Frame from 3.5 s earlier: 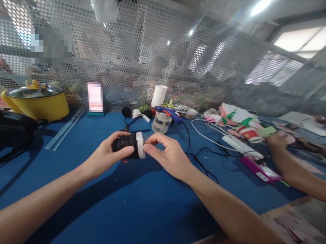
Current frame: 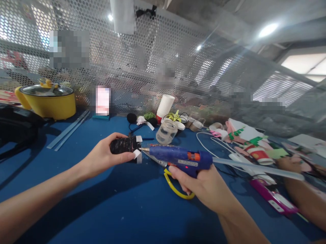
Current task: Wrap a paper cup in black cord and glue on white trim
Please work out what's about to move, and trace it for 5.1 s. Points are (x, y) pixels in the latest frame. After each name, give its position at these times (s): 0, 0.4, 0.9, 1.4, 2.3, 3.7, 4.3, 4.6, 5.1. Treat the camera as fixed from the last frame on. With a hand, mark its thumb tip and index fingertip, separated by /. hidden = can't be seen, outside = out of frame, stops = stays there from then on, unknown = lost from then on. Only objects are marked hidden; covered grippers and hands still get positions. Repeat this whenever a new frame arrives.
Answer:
paper cup wrapped in black cord with white trim: (126, 148) (128, 153) (127, 151) (127, 152) (127, 151) (128, 152) (131, 157) (134, 166) (134, 165)
left hand: (136, 153)/(130, 142) (136, 154)/(132, 147) (137, 156)/(132, 144) (138, 159)/(132, 144) (136, 156)/(132, 145) (137, 162)/(131, 144) (135, 161)/(135, 151) (132, 161)/(140, 153) (133, 161)/(140, 155)
right hand: (169, 166)/(175, 176) (169, 167)/(175, 176) (170, 167)/(179, 178) (170, 162)/(176, 176) (170, 165)/(177, 178) (171, 165)/(180, 180) (171, 166)/(175, 178) (170, 167)/(174, 179) (169, 163)/(173, 176)

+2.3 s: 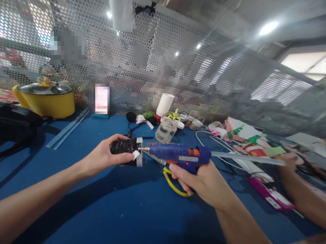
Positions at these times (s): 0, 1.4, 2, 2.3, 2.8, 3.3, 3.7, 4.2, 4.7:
paper cup wrapped in black cord with white trim: (126, 150) (127, 151) (130, 156) (133, 164) (133, 163) (129, 154) (128, 153) stops
left hand: (135, 155)/(131, 144) (136, 161)/(131, 142) (134, 159)/(134, 150) (131, 159)/(139, 152) (132, 160)/(139, 154) (138, 162)/(132, 147) (137, 158)/(131, 146) (136, 155)/(130, 144) (138, 159)/(130, 144)

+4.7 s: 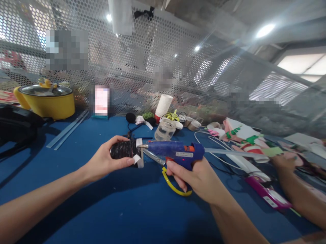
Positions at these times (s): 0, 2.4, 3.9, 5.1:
paper cup wrapped in black cord with white trim: (127, 151) (128, 155) (131, 166) (132, 163)
blue hot glue gun: (177, 152) hidden (175, 123) (175, 123)
left hand: (137, 159)/(130, 144) (128, 143)/(131, 147) (137, 155)/(134, 159) (141, 177)/(139, 147)

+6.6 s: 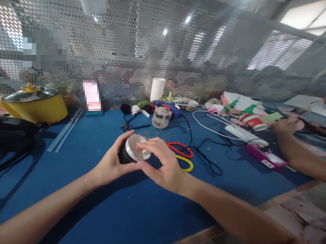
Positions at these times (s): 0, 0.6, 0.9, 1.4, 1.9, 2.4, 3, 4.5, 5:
paper cup wrapped in black cord with white trim: (134, 150) (137, 170) (139, 157) (140, 142) (134, 141) (140, 155) (143, 161) (138, 155) (140, 158)
left hand: (142, 164)/(135, 132) (129, 169)/(148, 158) (130, 147)/(143, 151) (130, 161)/(126, 158) (133, 153)/(133, 121) (147, 173)/(143, 139) (146, 177)/(143, 136) (143, 169)/(140, 135) (146, 173)/(143, 147)
right hand: (142, 159)/(139, 146) (141, 153)/(138, 152) (144, 146)/(147, 149) (149, 137)/(152, 137) (141, 136)/(145, 135) (142, 143)/(142, 144) (142, 148)/(142, 147) (146, 147)/(148, 151) (145, 147)/(148, 153)

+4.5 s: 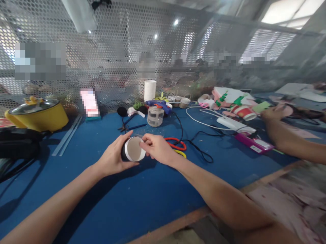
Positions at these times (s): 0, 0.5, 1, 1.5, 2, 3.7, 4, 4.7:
paper cup wrapped in black cord with white trim: (133, 150) (135, 152) (129, 150) (130, 148) (104, 133) (122, 138) stops
left hand: (138, 162)/(134, 133) (141, 165)/(138, 144) (138, 153)/(135, 145) (141, 155)/(135, 144) (118, 136)/(107, 128) (113, 115)/(111, 112) (97, 109)/(95, 106) (101, 130)/(99, 134)
right hand: (140, 143)/(142, 146) (139, 143)/(142, 148) (135, 146)/(137, 150) (136, 144)/(138, 151) (144, 136)/(143, 138) (136, 140)/(131, 139) (138, 137)/(133, 135) (170, 105)/(166, 100)

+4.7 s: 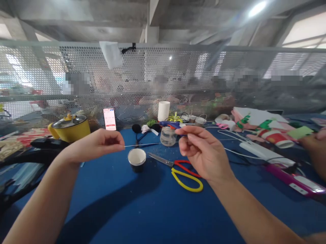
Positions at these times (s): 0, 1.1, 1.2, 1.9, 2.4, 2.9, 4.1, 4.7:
thin silver wire: (145, 144) (154, 176) (153, 195) (148, 217) (149, 218) (146, 209) (152, 202) (153, 202)
left hand: (125, 150)/(122, 153) (127, 143)/(125, 146) (138, 155)/(134, 157) (145, 159)/(143, 162) (146, 159)/(141, 163) (146, 159)/(140, 163) (143, 158)/(141, 162) (143, 157)/(140, 162)
right hand: (188, 133)/(184, 129) (178, 137)/(172, 142) (161, 150)/(157, 155) (140, 168)/(144, 172) (138, 169)/(143, 173) (138, 168)/(138, 169) (136, 168)/(141, 171) (137, 168)/(141, 170)

